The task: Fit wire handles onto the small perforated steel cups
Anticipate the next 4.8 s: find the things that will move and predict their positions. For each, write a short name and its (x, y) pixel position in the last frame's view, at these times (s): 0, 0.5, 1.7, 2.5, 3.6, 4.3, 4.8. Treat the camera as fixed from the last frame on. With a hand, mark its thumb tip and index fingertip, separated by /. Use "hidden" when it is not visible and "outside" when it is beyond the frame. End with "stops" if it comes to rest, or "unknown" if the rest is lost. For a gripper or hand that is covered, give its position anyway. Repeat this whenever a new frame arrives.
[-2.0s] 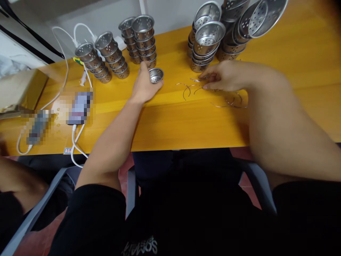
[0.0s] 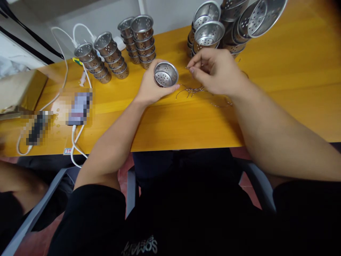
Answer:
small perforated steel cup: (166, 75) (169, 74) (178, 81) (176, 82) (173, 80) (171, 76) (172, 75)
curved wire handle: (189, 69) (190, 70) (182, 74) (179, 76) (175, 79) stops
left hand: (178, 86)/(166, 66) (177, 81)/(169, 62) (186, 97)/(179, 68) (182, 95)/(181, 75) (181, 91)/(177, 71) (181, 87)/(173, 65) (185, 88)/(175, 61)
right hand: (181, 73)/(185, 71) (180, 64)/(190, 67) (173, 71)/(184, 73) (173, 72)/(180, 77) (171, 84)/(183, 76) (175, 72)/(180, 71) (174, 83)/(174, 85)

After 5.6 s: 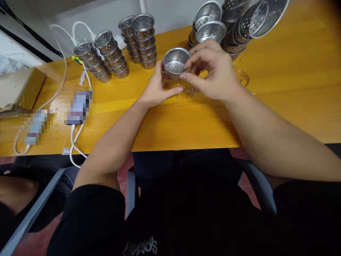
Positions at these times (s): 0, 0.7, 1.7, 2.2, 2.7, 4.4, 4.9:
small perforated steel cup: (176, 63) (223, 12) (213, 26) stops
small perforated steel cup: (143, 25) (143, 25) (143, 25) (143, 25) (143, 25) (138, 33) (167, 67)
left hand: (181, 87)/(172, 61) (176, 86)/(174, 72) (177, 90)/(175, 75) (176, 84)/(172, 70) (157, 66)/(155, 36) (167, 57)/(153, 51) (172, 77)/(161, 74)
right hand: (175, 81)/(182, 72) (220, 26)/(226, 15) (218, 34)/(225, 10) (182, 76)/(184, 72) (174, 91)/(175, 89) (174, 89)/(178, 87) unknown

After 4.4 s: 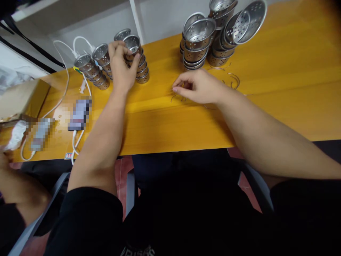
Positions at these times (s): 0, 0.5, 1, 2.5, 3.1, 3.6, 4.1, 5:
small perforated steel cup: (132, 46) (160, 74) (160, 79) (161, 79) (161, 81) (156, 78) (157, 79) (160, 80)
curved wire handle: hidden hidden hidden (181, 87) (180, 87) (180, 90) (181, 88) (177, 71)
left hand: (160, 65)/(147, 60) (166, 83)/(156, 80) (163, 90)/(158, 70) (168, 90)/(159, 68) (169, 91)/(159, 70) (167, 90)/(154, 68) (170, 88)/(159, 67) (170, 93)/(161, 69)

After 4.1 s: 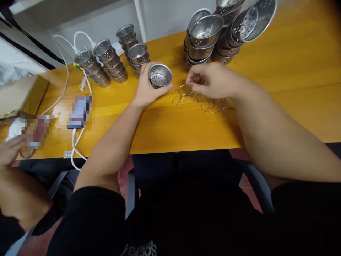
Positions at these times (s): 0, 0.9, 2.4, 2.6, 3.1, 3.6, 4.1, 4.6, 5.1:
small perforated steel cup: (160, 77) (163, 78) (173, 80) (174, 80) (172, 81) (172, 81) (170, 78) (169, 78) (169, 81)
curved wire handle: (184, 86) (181, 69) (180, 72) (179, 74) (175, 81) (173, 83) (173, 78) (172, 79) hidden
left hand: (172, 86)/(161, 65) (172, 91)/(163, 66) (184, 95)/(175, 68) (183, 95)/(176, 70) (175, 98)/(176, 74) (176, 97)/(175, 75) (173, 93)/(172, 71) (177, 88)/(170, 71) (153, 106)/(144, 99)
right hand: (181, 90)/(182, 88) (183, 75)/(181, 74) (173, 75)/(177, 75) (171, 73)/(175, 73) (175, 84)/(182, 81) (171, 87)/(181, 83) (176, 74)/(179, 71) (173, 79)/(176, 73) (175, 91)/(176, 85)

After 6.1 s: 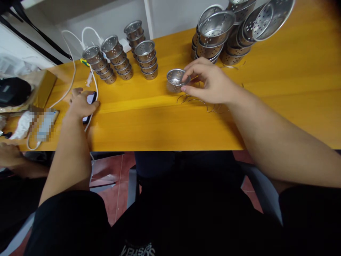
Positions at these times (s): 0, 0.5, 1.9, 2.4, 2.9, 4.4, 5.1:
small perforated steel cup: (176, 80) (176, 80) (176, 80) (174, 79) (174, 80) (173, 76) (184, 67)
left hand: (100, 104)/(91, 92) (108, 105)/(89, 90) (173, 101)/(171, 74) (180, 90)/(175, 71) (178, 90)/(175, 72) (179, 91)/(173, 69) (175, 86)/(170, 70)
right hand: (178, 91)/(179, 85) (177, 94)/(180, 85) (178, 94)/(179, 84) (176, 93)/(179, 73) (176, 93)/(176, 75) (178, 91)/(179, 82) (175, 85)/(179, 79)

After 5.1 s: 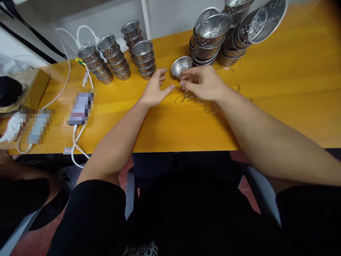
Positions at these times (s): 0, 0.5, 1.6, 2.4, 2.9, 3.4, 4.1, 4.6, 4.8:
small perforated steel cup: (213, 30) (211, 29) (217, 26) (220, 24) stops
small perforated steel cup: (143, 50) (143, 50) (144, 54) (142, 54) (139, 59) (135, 57) (135, 57) (135, 59) (135, 60)
curved wire handle: hidden hidden hidden hidden hidden hidden (187, 96) (187, 94) (188, 88)
stack of perforated steel cups: (206, 52) (206, 51) (213, 46) (214, 44) (214, 47) stops
left hand: (173, 87)/(167, 71) (150, 67)/(144, 45) (153, 60)/(141, 60) (151, 61)/(138, 61) (149, 65)/(135, 62) (146, 61)/(123, 48) (146, 63)/(124, 48) unknown
right hand: (173, 86)/(177, 80) (176, 83)/(179, 73) (186, 73)/(191, 59) (191, 70)/(195, 58) (194, 76)/(194, 75) (201, 104)/(202, 90) (192, 97)/(187, 92) (191, 93)/(190, 94) (190, 90)/(189, 90)

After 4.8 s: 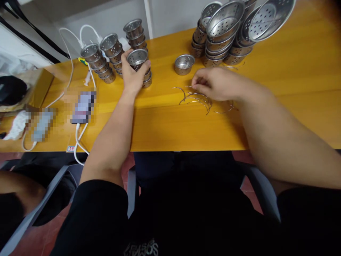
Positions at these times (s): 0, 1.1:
small perforated steel cup: (137, 59) (172, 69)
curved wire handle: (191, 87) (193, 63)
left hand: (147, 64)/(132, 52) (176, 84)/(169, 53)
right hand: (192, 89)/(192, 89) (189, 66)/(193, 68)

